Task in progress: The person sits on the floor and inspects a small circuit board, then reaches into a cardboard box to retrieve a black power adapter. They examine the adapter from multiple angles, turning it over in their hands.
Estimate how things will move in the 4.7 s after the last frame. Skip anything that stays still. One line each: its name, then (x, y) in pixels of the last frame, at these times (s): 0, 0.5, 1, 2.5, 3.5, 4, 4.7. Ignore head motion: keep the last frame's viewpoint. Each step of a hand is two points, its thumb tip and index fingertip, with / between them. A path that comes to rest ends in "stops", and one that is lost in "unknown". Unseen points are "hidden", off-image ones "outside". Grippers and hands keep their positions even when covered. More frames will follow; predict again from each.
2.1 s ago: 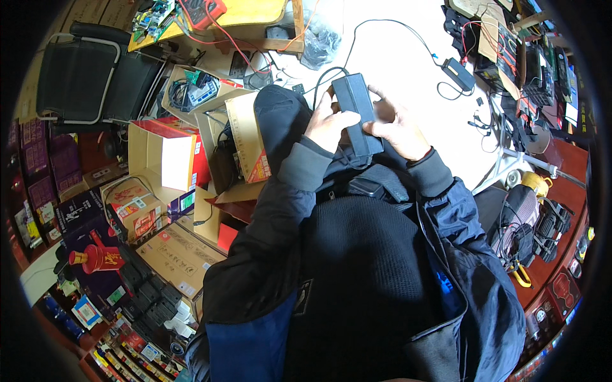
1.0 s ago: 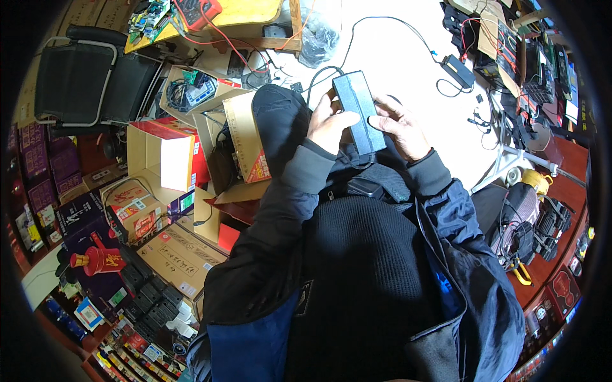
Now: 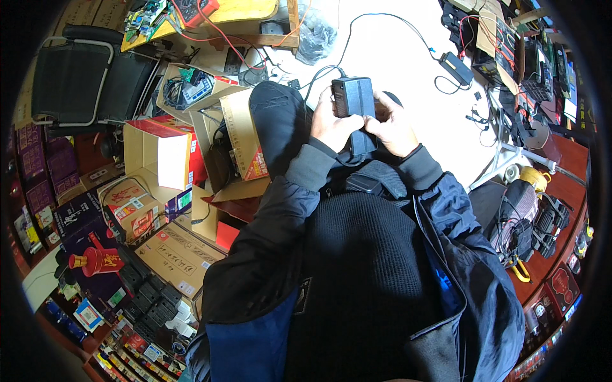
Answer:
black power adapter with cable: (356, 115) (353, 115) (355, 114) (353, 106) (349, 81) (340, 85) (358, 102)
left hand: (361, 117)/(350, 89) (354, 117)/(348, 88) (356, 118)/(346, 87) (364, 125)/(345, 87) (346, 84)/(339, 63) (333, 82)/(333, 69) (343, 89)/(347, 76)
right hand: (362, 120)/(362, 91) (360, 121)/(359, 81) (360, 117)/(359, 77) (368, 120)/(356, 76) (360, 94)/(356, 58) (349, 117)/(353, 72) (367, 110)/(361, 90)

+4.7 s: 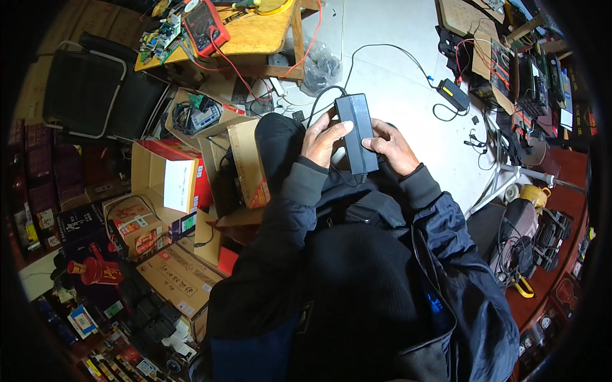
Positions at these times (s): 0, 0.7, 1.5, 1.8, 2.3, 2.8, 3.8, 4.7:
black power adapter with cable: (358, 134) (356, 137) (351, 135) (353, 135) (353, 139) (355, 150) (354, 156) (345, 134)
left hand: (344, 122)/(348, 109) (350, 139)/(356, 118) (350, 140)/(340, 111) (351, 143)/(334, 106) (352, 138)/(342, 108) (359, 147)/(343, 124) (358, 146)/(337, 127) (346, 141)/(343, 121)
right hand: (366, 141)/(361, 122) (363, 147)/(360, 127) (355, 156)/(367, 120) (353, 155)/(370, 116) (357, 159)/(368, 119) (356, 169)/(367, 127) (360, 169)/(360, 133) (363, 156)/(359, 131)

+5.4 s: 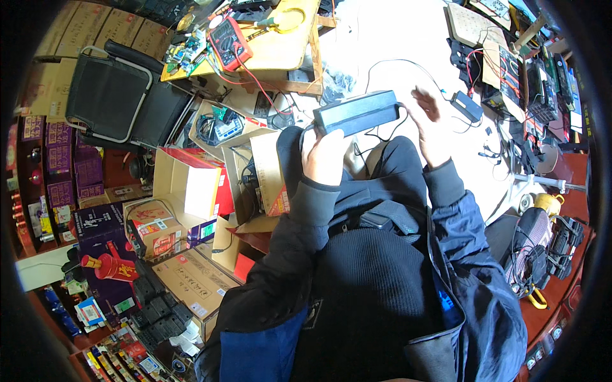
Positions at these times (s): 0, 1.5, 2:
black power adapter with cable: (357, 113) (371, 131) (372, 130)
left hand: (348, 140)/(351, 134) (362, 133)/(368, 130) (363, 131)/(367, 127)
right hand: (403, 111)/(410, 92) (377, 141)/(370, 126) (379, 139)/(371, 126)

